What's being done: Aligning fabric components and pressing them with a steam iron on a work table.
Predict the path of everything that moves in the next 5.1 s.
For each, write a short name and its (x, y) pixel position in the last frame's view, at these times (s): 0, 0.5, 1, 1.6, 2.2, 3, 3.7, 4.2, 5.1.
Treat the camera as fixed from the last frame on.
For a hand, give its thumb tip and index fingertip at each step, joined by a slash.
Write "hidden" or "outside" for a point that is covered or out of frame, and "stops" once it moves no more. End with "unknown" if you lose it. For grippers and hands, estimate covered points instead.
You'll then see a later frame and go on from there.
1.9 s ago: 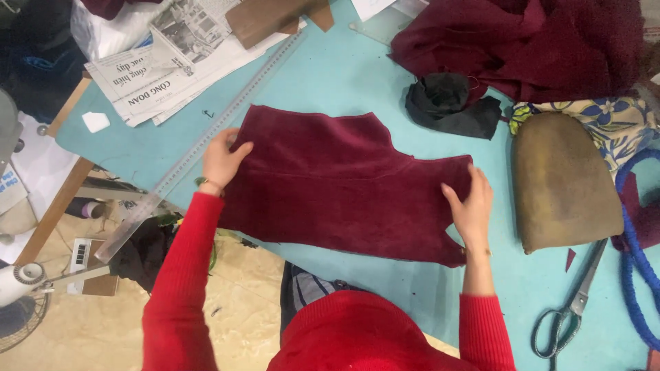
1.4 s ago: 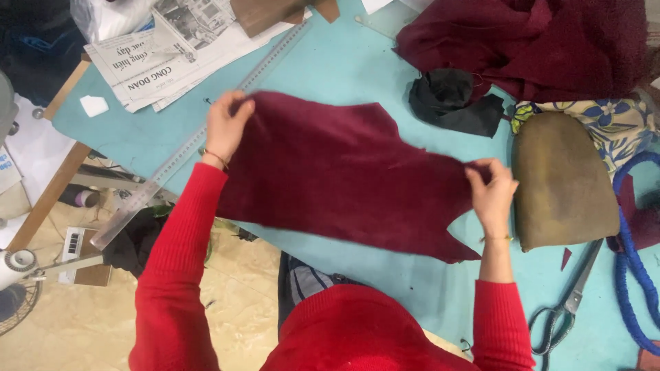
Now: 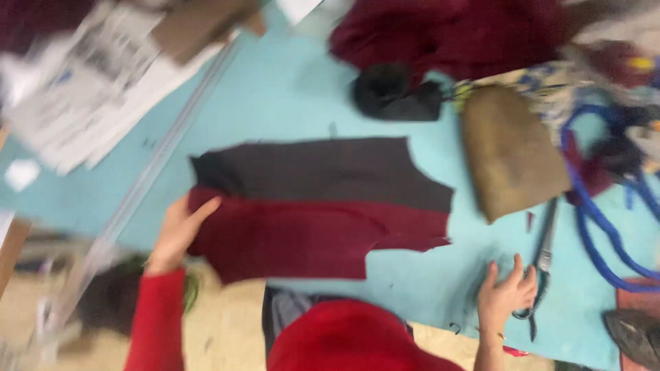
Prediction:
maroon garment panel with black lining: (315, 211) (254, 155) (186, 92) (141, 95) (112, 92) (120, 92) (120, 98) stops
tailor's scissors: (542, 263) (559, 263) (587, 236) (579, 233) stops
olive pressing cushion: (510, 150) (510, 150) (510, 150) (526, 144) (540, 134) (538, 153) stops
black fabric piece: (395, 95) (395, 95) (395, 95) (395, 95) (395, 95) (395, 95) (403, 103) outside outside
large maroon fabric remnant: (449, 36) (449, 36) (449, 36) (449, 36) (449, 36) (449, 36) (449, 36) (449, 36) (433, 28)
right hand: (493, 264)/(518, 256) (521, 272)/(550, 275) (559, 239)/(588, 233) (491, 180)/(519, 176) (515, 162)/(541, 169) (458, 44)/outside (392, 136)/(385, 82) outside (451, 34)/(453, 29)

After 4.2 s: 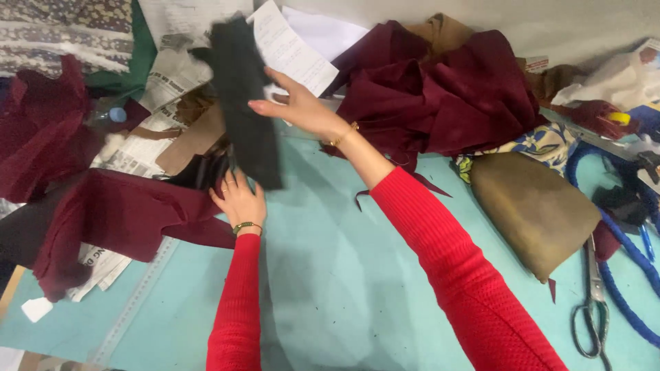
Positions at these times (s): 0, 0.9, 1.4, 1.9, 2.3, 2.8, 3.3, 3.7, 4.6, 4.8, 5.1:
black fabric piece: (245, 101) (217, 89) stops
large maroon fabric remnant: (433, 98) (403, 125) (403, 200) (413, 200) (399, 308) (441, 323) (499, 153) (471, 138) (411, 230) (353, 272) (328, 294)
left hand: (258, 184)/(239, 170) (324, 210)/(292, 183) (428, 280)/(426, 266) (382, 368)/(394, 361) outside outside (220, 153)/(229, 147) (209, 262)/(214, 267) (358, 340)/(366, 321) outside outside/(207, 369)
right hand: (251, 105)/(266, 66) (423, 134)/(423, 130) unknown

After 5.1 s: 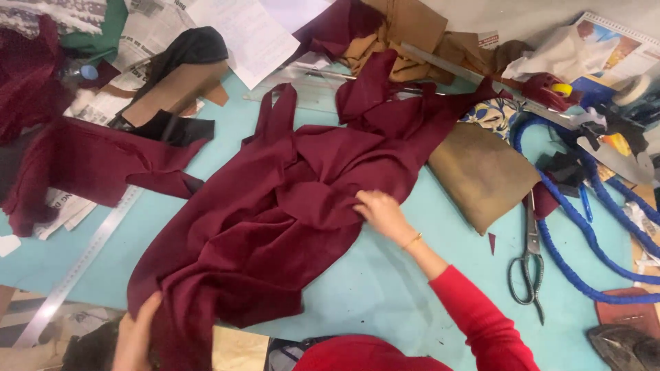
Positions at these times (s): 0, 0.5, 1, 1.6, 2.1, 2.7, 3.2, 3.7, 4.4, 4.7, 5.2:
large maroon fabric remnant: (273, 227) (269, 215) (261, 215) (268, 210) (272, 211) (276, 206) (290, 138) (265, 92) (244, 88) (244, 110) (244, 110)
long triangular maroon offcut: (459, 103) (459, 103) (459, 103) (467, 88) (568, 167) (512, 169) (522, 171) (525, 156) (545, 173) (377, 211) (365, 215)
maroon fabric piece: (387, 103) (387, 103) (376, 98) (390, 108) (413, 120) (413, 120) (418, 113) (468, 109) (475, 113) stops
left hand: (161, 294)/(157, 291) (281, 307)/(233, 267) (272, 277)/(237, 276) (274, 274)/(239, 276) (274, 277)/(238, 281) (258, 274)/(239, 268) (251, 102)/(196, 82) (306, 116)/(283, 76) (271, 129)/(268, 116) (321, 202)/(315, 196) (287, 221)/(277, 212)
right hand: (354, 209)/(361, 208) (324, 231)/(319, 228) (381, 133)/(379, 118) (414, 79)/(417, 70) outside (513, 158)/(512, 150) (417, 143)/(425, 139) (564, 109)/(555, 116) (540, 204)/(530, 194) (332, 292)/(326, 264) (393, 257)/(397, 248)

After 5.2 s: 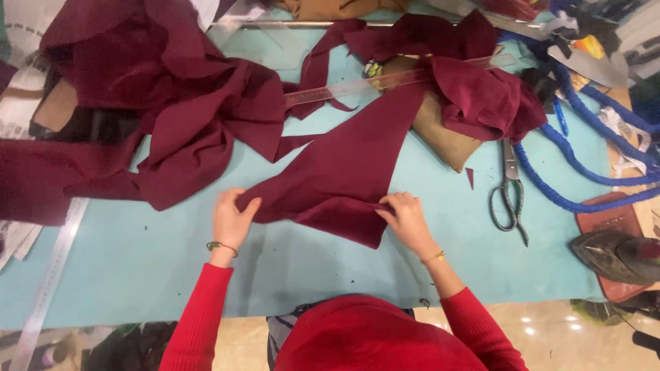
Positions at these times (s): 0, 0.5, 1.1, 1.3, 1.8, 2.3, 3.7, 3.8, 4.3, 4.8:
long triangular maroon offcut: (340, 175) (327, 197) (340, 229) (319, 248) (354, 156) (331, 166) (278, 128) (255, 170) (265, 224) (274, 220)
left hand: (258, 200)/(245, 193) (315, 267)/(318, 273) (291, 358)/(288, 320) (253, 279)/(256, 265) (204, 170)/(204, 190) (243, 198)/(239, 181) (95, 158)/(93, 160) (98, 200)/(100, 192) (156, 261)/(153, 261) (172, 254)/(162, 259)
right hand: (376, 213)/(378, 203) (324, 309)/(316, 294) (397, 150)/(372, 148) (422, 149)/(406, 148) (555, 111)/(541, 119) (482, 176)/(464, 164) (659, 80)/(631, 71) (581, 133)/(550, 126) (513, 216)/(503, 237) (563, 223)/(559, 228)

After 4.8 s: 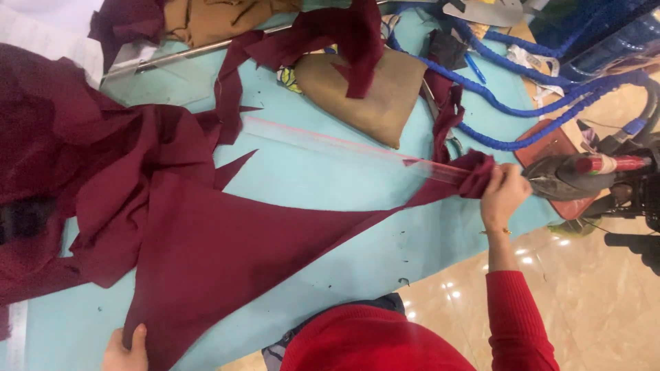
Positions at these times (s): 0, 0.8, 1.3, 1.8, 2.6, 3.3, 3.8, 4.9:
long triangular maroon offcut: (237, 253) (232, 245) (270, 243) (288, 243) (265, 238) (255, 261) (239, 263) (259, 255)
clear ruler with red markings: (351, 150) (339, 172) (326, 156) (316, 115) (304, 142) stops
left hand: (143, 323)/(135, 332) (343, 180)/(347, 160) (310, 145)/(305, 143) (319, 155)/(317, 130) (147, 289)/(147, 285) (168, 308)/(145, 300) (264, 275)/(264, 262) (190, 282)/(175, 266)
right hand: (499, 168)/(497, 174) (527, 193)/(524, 193) (528, 205)/(525, 207) (509, 202)/(517, 199) (576, 120)/(569, 104) (495, 202)/(495, 185) (537, 151)/(537, 153) (372, 206)/(373, 191)

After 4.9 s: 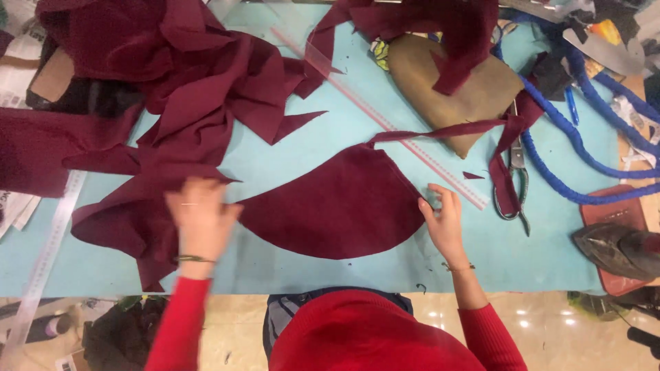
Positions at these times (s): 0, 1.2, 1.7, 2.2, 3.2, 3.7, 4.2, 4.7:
long triangular maroon offcut: (299, 206) (190, 181) (185, 180) (191, 185) (166, 194) (78, 223) (83, 227) (83, 227)
maroon fabric piece: (454, 29) (518, 23) (493, 117) (477, 181) (471, 181) (455, 195) (399, 224) (400, 266)
left hand: (229, 207)/(222, 187) (304, 181)/(298, 160) (256, 151)/(263, 155) (352, 175)/(347, 153) (222, 180)/(218, 187) (189, 195)/(161, 177) (339, 225)/(356, 207) (231, 251)/(254, 241)
right hand: (421, 201)/(428, 187) outside unknown

